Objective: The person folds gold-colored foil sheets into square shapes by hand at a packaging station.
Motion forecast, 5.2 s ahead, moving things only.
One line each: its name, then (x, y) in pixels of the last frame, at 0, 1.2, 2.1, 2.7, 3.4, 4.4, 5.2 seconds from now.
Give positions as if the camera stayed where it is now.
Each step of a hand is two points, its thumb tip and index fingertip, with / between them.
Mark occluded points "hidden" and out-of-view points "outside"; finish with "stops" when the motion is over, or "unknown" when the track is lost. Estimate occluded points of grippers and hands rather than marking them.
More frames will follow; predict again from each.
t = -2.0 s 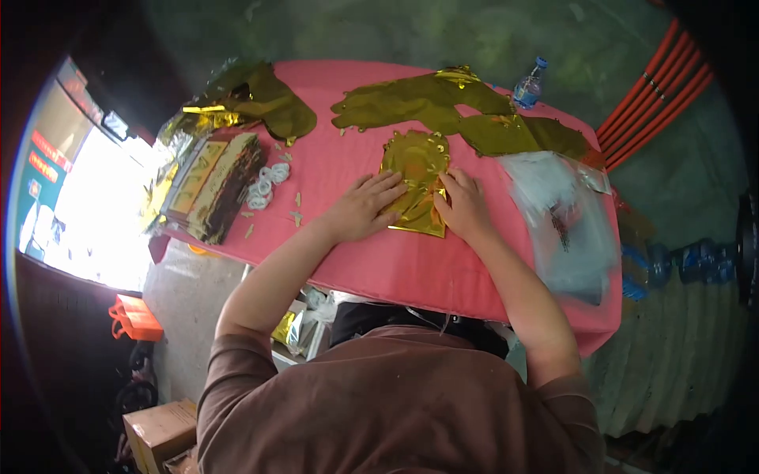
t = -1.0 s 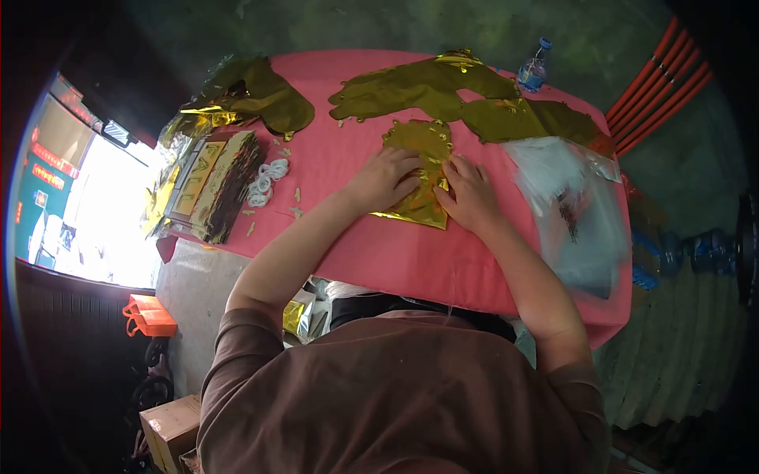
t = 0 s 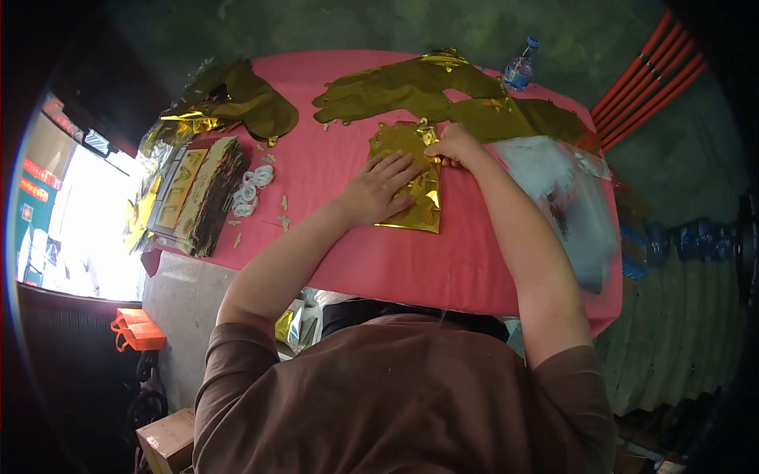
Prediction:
gold foil sheet: (409, 178) (407, 194) (410, 230) (410, 232) (405, 234) (397, 235) (397, 236)
left hand: (410, 201)/(416, 166) (379, 169)/(373, 174) (364, 204)/(377, 194) (389, 252)/(402, 230) (388, 267)/(404, 240) (361, 212)/(374, 203) (360, 217)/(375, 205)
right hand: (426, 154)/(439, 157) (432, 169)/(431, 168) (436, 205)/(440, 203) (447, 216)/(443, 212) (415, 232)/(410, 196) (413, 234)/(409, 197) unknown

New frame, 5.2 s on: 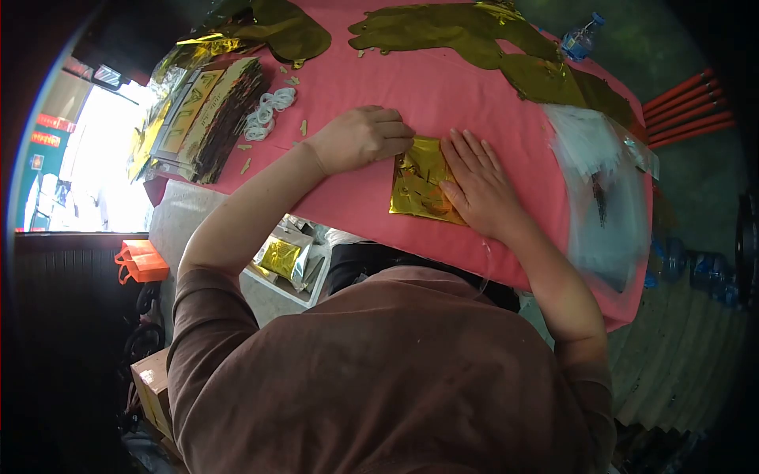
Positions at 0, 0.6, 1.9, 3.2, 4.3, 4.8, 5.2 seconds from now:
gold foil sheet: (429, 180) (429, 179) (429, 179) (429, 179) (430, 180) (429, 212) (441, 213)
left hand: (390, 153)/(409, 141) (390, 161)/(406, 150) (395, 156)/(406, 151) (400, 168)/(403, 154) (385, 191)/(406, 165) (388, 244)/(401, 202) (387, 239)/(400, 203)

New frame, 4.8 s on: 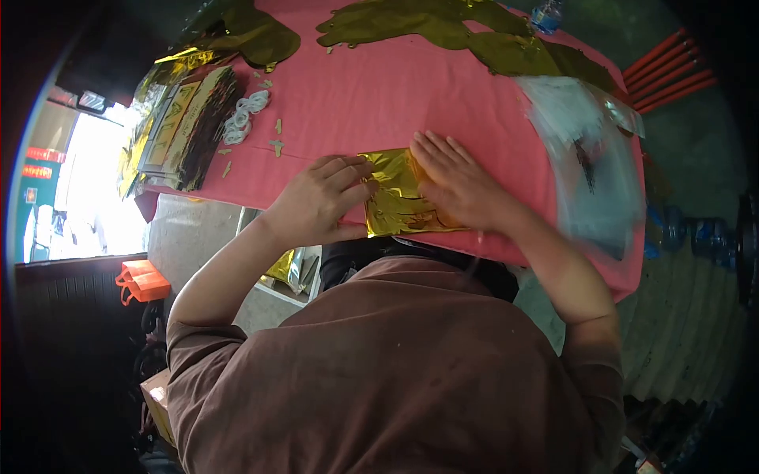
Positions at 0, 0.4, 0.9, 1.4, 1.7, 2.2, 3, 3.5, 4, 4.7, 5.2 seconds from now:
gold foil sheet: (406, 192) (418, 192) (414, 169) (433, 89) (439, 90) (454, 86) (454, 82) (458, 79) (455, 78) (447, 82) (451, 83)
left hand: (367, 227)/(375, 184) (366, 223)/(374, 185) (356, 179)/(368, 162) (405, 109)/(416, 119) (401, 108)/(415, 118) (420, 124)/(434, 126) (431, 125)/(433, 131) (430, 123)/(434, 130) (432, 129)/(435, 138) (207, 116)/(206, 113) (173, 95)/(167, 99)
right hand: (420, 187)/(417, 138) (455, 186)/(440, 150) (487, 151)/(469, 124) (456, 106)/(446, 98) (454, 110)/(448, 103) (474, 99)/(466, 96) (470, 105)/(463, 96) (470, 103)/(462, 100) (466, 107)/(461, 102) stops

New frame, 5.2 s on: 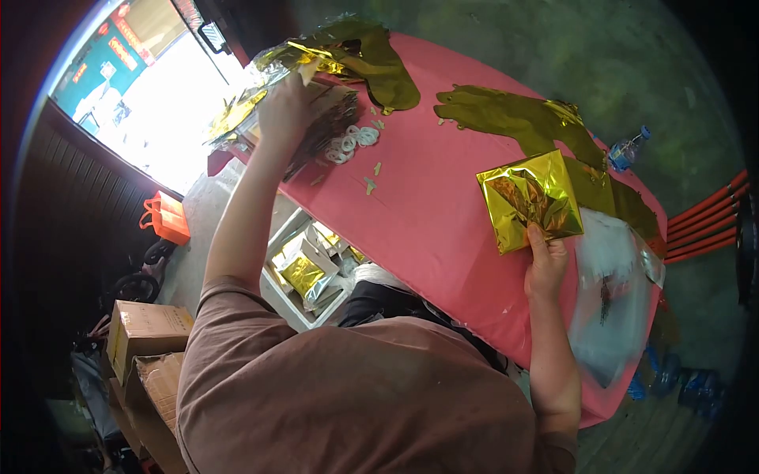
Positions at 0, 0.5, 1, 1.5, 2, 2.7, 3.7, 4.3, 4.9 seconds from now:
gold foil sheet: (529, 200) (562, 198) (514, 202) (498, 209) (493, 212) (494, 211) (544, 198) (476, 222) (478, 226)
printed cardboard backing card with gray reverse: (296, 109) (437, 183) (463, 212) (458, 221) (458, 223) (465, 222) stops
small white ribbon coil: hidden hidden hidden hidden hidden (374, 133) (470, 219) hidden hidden
left hand: (306, 89)/(298, 89) (421, 128)/(409, 125) (446, 185)/(446, 165) (440, 186)/(435, 176) (441, 184)/(441, 181) (369, 138)/(371, 130) (468, 213)/(467, 202) (446, 192)/(453, 179) (466, 251)/(486, 220)
right hand: (533, 230)/(532, 220) (561, 227)/(557, 219) (521, 230)/(520, 223) (504, 234)/(499, 232) (501, 231)/(496, 234) (502, 233)/(498, 234) (549, 225)/(547, 214) (491, 233)/(488, 237) (497, 236)/(502, 233)

